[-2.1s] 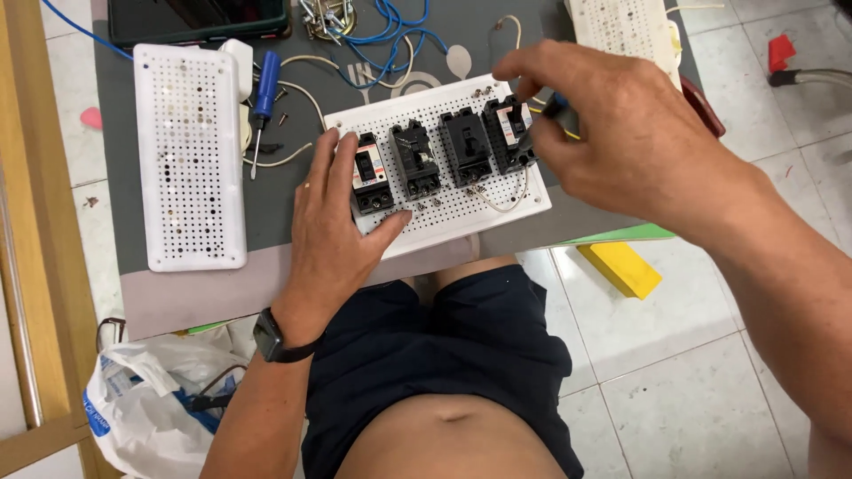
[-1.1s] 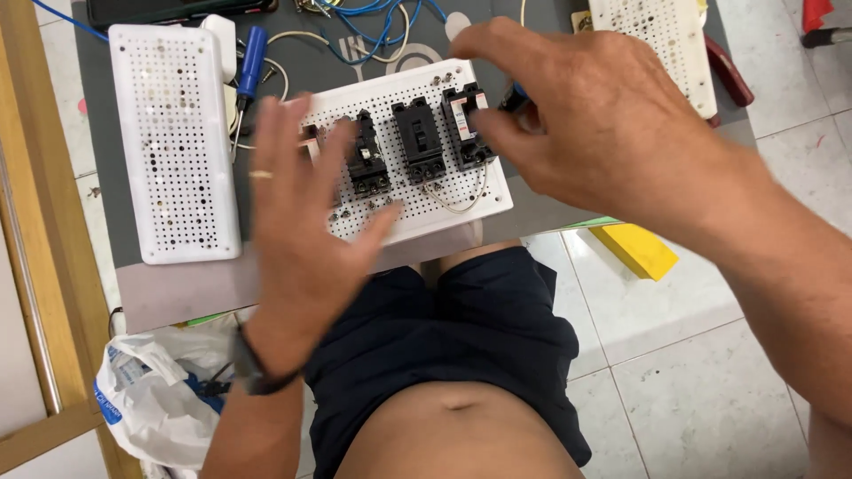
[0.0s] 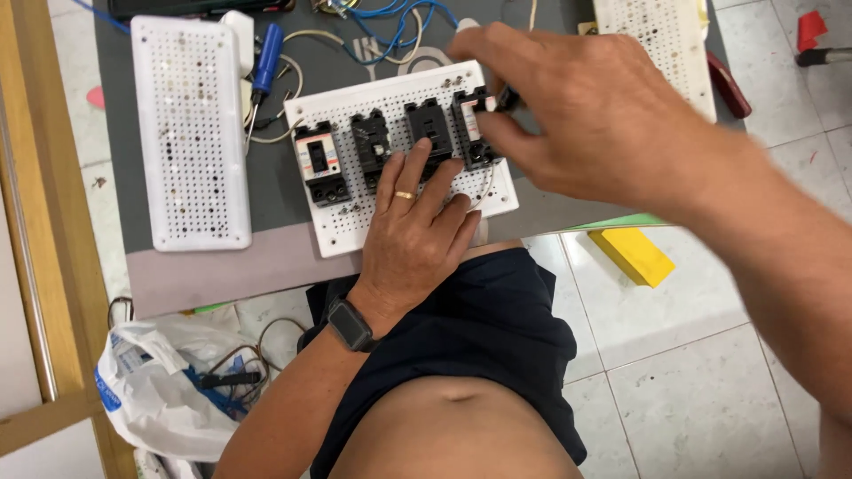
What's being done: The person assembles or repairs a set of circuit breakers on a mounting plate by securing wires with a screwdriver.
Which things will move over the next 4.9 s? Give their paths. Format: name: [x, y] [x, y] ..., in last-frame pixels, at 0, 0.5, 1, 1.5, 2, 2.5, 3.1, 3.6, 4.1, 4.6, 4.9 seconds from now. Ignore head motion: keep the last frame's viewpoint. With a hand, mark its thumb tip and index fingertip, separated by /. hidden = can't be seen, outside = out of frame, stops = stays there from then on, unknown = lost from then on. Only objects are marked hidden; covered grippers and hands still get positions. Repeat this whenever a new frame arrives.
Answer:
black screwdriver with blue cap: [506, 101] [492, 100] [494, 106] [492, 90] [497, 96] [497, 99] [494, 113] [496, 113] [498, 116] [496, 115] [536, 100]
right hand: [482, 119]/[459, 52] [493, 102]/[450, 72] [488, 110]/[438, 70] [467, 112]/[436, 26] [458, 109]/[448, 45] [473, 111]/[447, 52] [495, 114]/[434, 69] [492, 112]/[434, 66] [489, 115]/[434, 73] [494, 113]/[432, 63] [511, 52]/[496, 48]

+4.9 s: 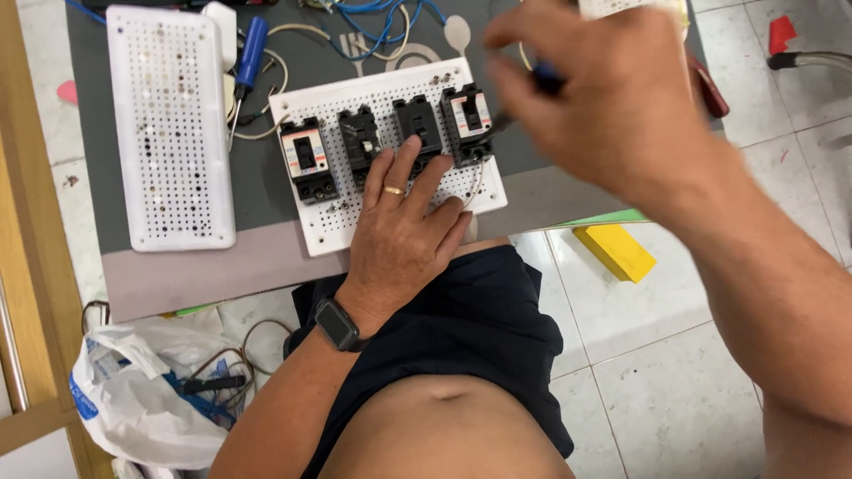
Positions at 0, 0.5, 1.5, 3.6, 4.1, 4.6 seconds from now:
short white wire: [475, 190] [475, 190] [484, 181] hidden [373, 41] [373, 41]
left hand: [471, 207]/[452, 213] [471, 205]/[454, 211] [489, 193]/[468, 204] [389, 41]/[344, 93] [377, 115]/[359, 67] [350, 172]/[299, 117]
right hand: [503, 49]/[488, 45] [522, 71]/[499, 49] [511, 69]/[511, 55] [520, 105]/[487, 66] [540, 86]/[504, 66] [504, 70]/[500, 56]

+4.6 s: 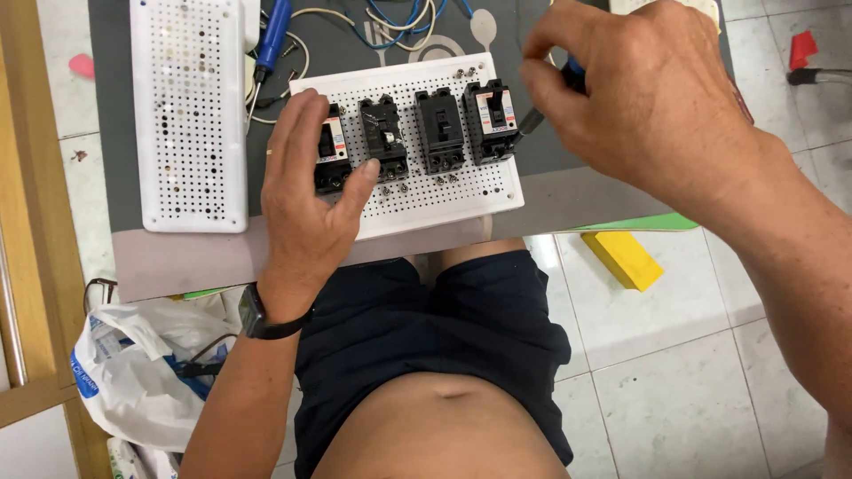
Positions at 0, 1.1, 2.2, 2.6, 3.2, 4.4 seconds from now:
left hand: [369, 161]/[322, 102] [382, 172]/[312, 100] [376, 170]/[325, 103] [374, 169]/[331, 109] [371, 165]/[333, 112] [370, 165]/[336, 114]
right hand: [535, 67]/[532, 52] [550, 93]/[528, 55] [564, 107]/[518, 40] [535, 78]/[530, 47] [539, 97]/[547, 30] [563, 93]/[547, 10]

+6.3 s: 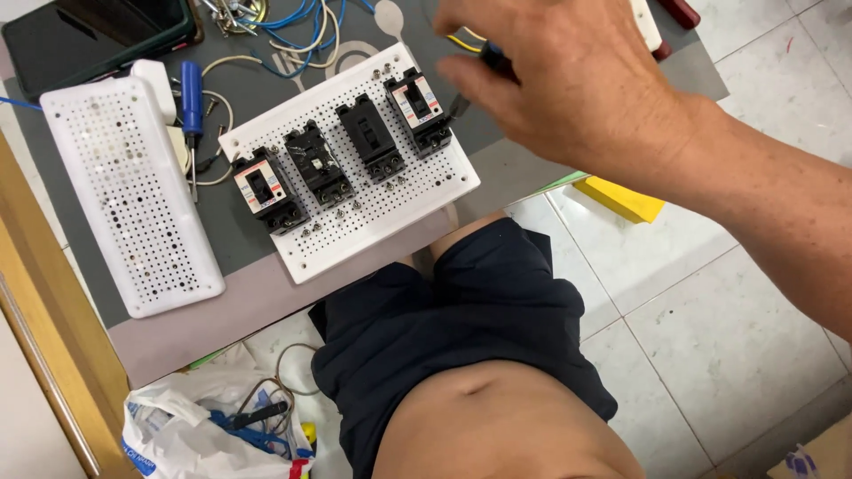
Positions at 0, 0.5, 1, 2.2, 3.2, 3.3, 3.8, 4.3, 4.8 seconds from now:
black screwdriver with blue cap: [479, 77] [462, 79] [454, 83] [475, 94] [471, 139] [470, 141] [456, 144] [469, 141] [431, 156]
small metal screw: hidden hidden hidden [401, 150] [412, 186] [414, 186] [413, 187] [422, 184] hidden
right hand: [457, 59]/[451, 39] [467, 73]/[411, 34] [459, 67]/[400, 30] [481, 73]/[443, 29] [473, 127]/[435, 96] [469, 126]/[433, 94] [430, 143]/[413, 113] [431, 140]/[436, 103] [401, 134]/[375, 104]

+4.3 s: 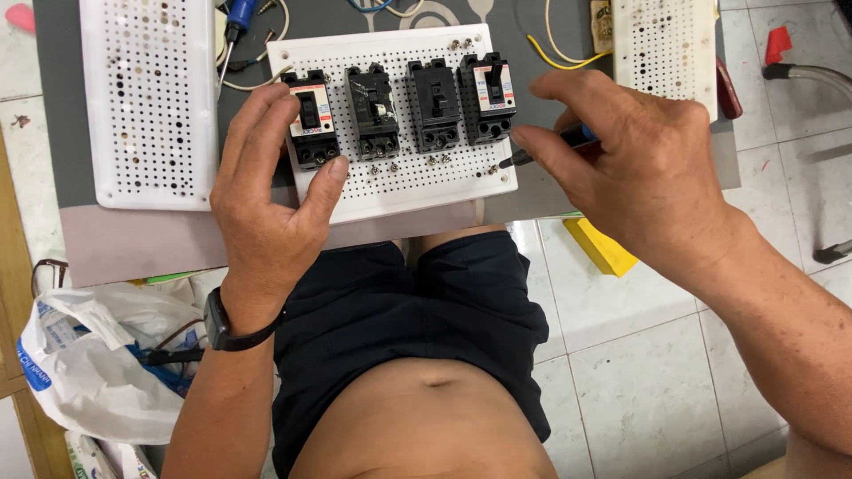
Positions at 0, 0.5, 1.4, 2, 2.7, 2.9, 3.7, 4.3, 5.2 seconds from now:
black screwdriver with blue cap: [556, 144] [526, 143] [543, 139] [546, 134] [564, 99] [550, 89] [522, 91] [518, 93] [525, 88]
left hand: [336, 155]/[294, 102] [334, 154]/[296, 100] [333, 152]/[297, 103] [332, 153]/[294, 108] [328, 154]/[294, 110] [328, 154]/[295, 111] [329, 154]/[294, 111] [331, 156]/[299, 112] [316, 155]/[289, 109]
right hand: [515, 129]/[543, 94] [500, 111]/[497, 70] [530, 149]/[557, 108] [533, 146]/[584, 105] [546, 81]/[611, 90] [529, 74]/[599, 82] [520, 73]/[499, 51] [522, 91]/[485, 49] [512, 63]/[512, 42]

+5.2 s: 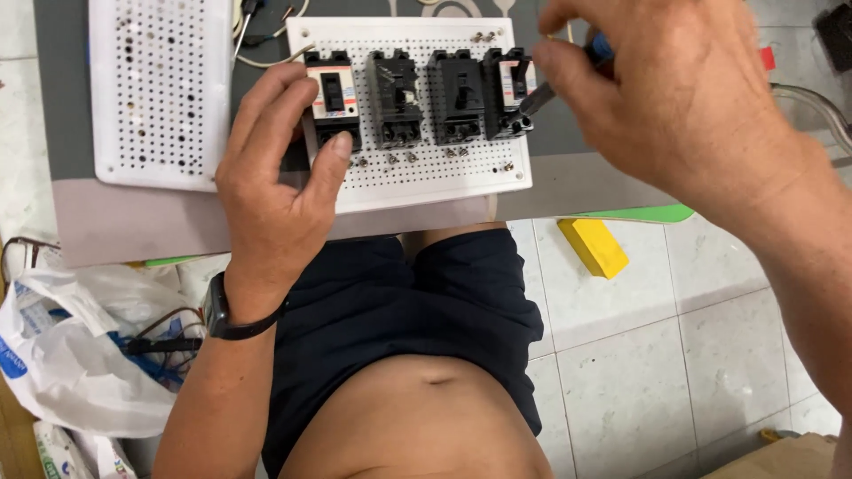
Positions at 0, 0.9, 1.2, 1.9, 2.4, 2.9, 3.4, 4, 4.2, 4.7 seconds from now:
black screwdriver with blue cap: [559, 81] [563, 73] [565, 74] [566, 72] [566, 78] [578, 73] [597, 73] [585, 126] [583, 127] [585, 133]
left hand: [342, 135]/[316, 85] [345, 128]/[323, 86] [346, 128]/[324, 87] [344, 130]/[326, 97] stops
right hand: [548, 55]/[550, 33] [572, 71]/[530, 16] [569, 76]/[531, 21] [558, 48]/[557, 22] [541, 63]/[543, 27] [581, 74]/[551, 38] [613, 74]/[578, 7] [595, 119]/[573, 71] [592, 126]/[569, 77] [595, 128]/[576, 85]

